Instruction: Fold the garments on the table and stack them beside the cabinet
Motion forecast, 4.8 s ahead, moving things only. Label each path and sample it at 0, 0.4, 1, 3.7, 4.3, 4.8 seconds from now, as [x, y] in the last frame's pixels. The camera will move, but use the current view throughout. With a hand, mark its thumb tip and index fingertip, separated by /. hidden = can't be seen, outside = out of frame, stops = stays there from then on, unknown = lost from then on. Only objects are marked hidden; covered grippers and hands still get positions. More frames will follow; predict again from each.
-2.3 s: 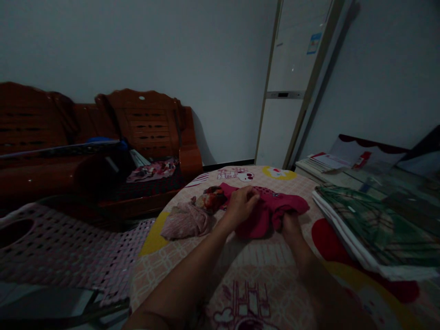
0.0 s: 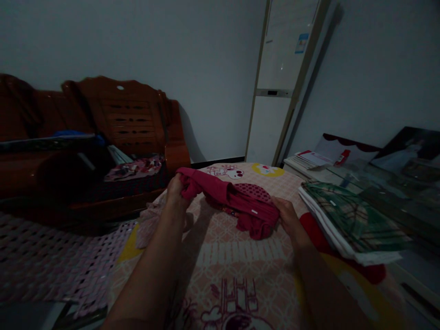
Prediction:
magenta T-shirt: [232, 200] [221, 197] [249, 205] [247, 214] [256, 210] [251, 245]
left hand: [186, 170]/[188, 175] [182, 170]/[178, 171] [221, 193]/[224, 186] [215, 214]/[225, 197] unknown
right hand: [271, 199]/[267, 203] [257, 222]/[255, 216] [290, 191]/[289, 191] [276, 217]/[271, 204] [322, 202]/[316, 186] [294, 217]/[289, 213]

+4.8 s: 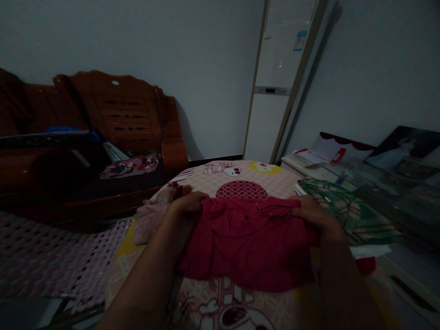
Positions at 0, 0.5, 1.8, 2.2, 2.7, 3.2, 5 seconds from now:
magenta T-shirt: [247, 240] [248, 240] [242, 226] [243, 226] stops
left hand: [206, 208]/[211, 207] [207, 202]/[207, 201] [199, 183]/[200, 178] [200, 194]/[202, 193] [212, 193]/[213, 193] [207, 196]/[208, 197] [209, 166]/[206, 164]
right hand: [290, 213]/[285, 209] [288, 201]/[288, 207] [284, 202]/[287, 199] [308, 202]/[305, 198] [286, 202]/[286, 200] [276, 209]/[275, 206] [281, 172]/[281, 168]

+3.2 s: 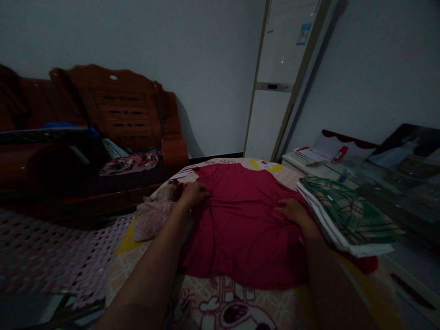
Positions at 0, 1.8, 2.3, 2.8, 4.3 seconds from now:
left hand: [208, 194]/[208, 194] [210, 163]/[206, 161] [209, 183]/[210, 178] [202, 207]/[196, 214] [176, 222]/[181, 205]
right hand: [277, 207]/[276, 204] [282, 170]/[283, 166] [281, 187]/[278, 181] [298, 224]/[300, 231] [325, 242]/[322, 242]

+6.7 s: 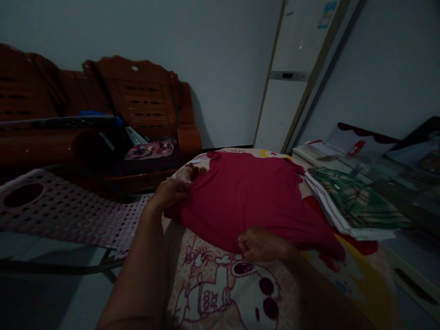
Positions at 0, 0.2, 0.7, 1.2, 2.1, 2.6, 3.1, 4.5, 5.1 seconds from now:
magenta T-shirt: [252, 198] [253, 198] [253, 199] [253, 198] [253, 198] [253, 199] [252, 199] [263, 197] [264, 200]
right hand: [249, 257]/[247, 255] [246, 259]/[246, 257] [241, 256]/[243, 254] [241, 260]/[244, 256] [238, 251]/[243, 250] [238, 251]/[243, 250] [239, 247]/[243, 248] [242, 229]/[233, 221] [242, 235]/[231, 225]

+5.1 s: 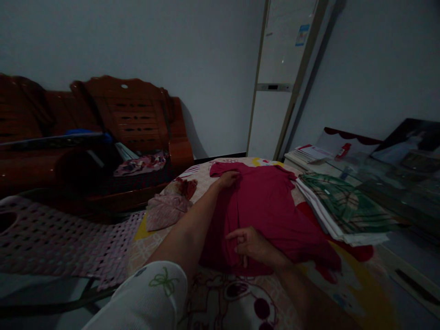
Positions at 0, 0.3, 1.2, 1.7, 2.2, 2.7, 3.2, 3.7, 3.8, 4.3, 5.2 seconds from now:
left hand: [232, 180]/[240, 175] [206, 194]/[206, 199] [204, 233]/[199, 232] [256, 218]/[257, 207] [286, 251]/[283, 251] [285, 259]/[287, 262] [291, 265]/[295, 268] [289, 271]/[303, 262] [289, 271]/[304, 261] [291, 275]/[304, 262] [294, 278]/[306, 263]
right hand: [235, 252]/[224, 241] [231, 249]/[227, 241] [234, 257]/[227, 243] [299, 210]/[295, 208] [310, 217]/[309, 217] [307, 221]/[307, 222] [319, 222]/[317, 221] [309, 212]/[309, 213] [301, 205]/[300, 207] [286, 187]/[284, 187] [289, 180]/[289, 181]

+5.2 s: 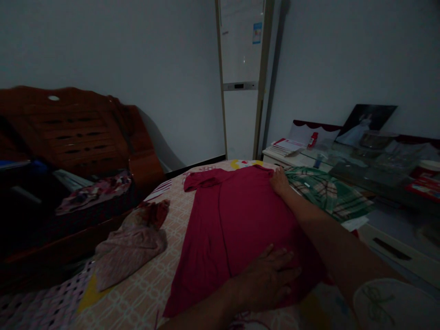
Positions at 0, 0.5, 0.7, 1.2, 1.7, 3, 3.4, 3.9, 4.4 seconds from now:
left hand: [295, 295]/[303, 271] [293, 293]/[303, 270] [293, 293]/[304, 270] [291, 288]/[303, 268] [292, 290]/[302, 268] [279, 295]/[281, 302] [289, 285]/[294, 291] [293, 286]/[305, 280] [281, 269]/[292, 269]
right hand: [271, 179]/[271, 179] [264, 185]/[262, 188] [281, 189]/[277, 192] [310, 232]/[312, 226] [312, 232]/[311, 228] [305, 230]/[306, 231] [319, 228]/[325, 232] [323, 236]/[322, 237] [291, 238]/[290, 232]

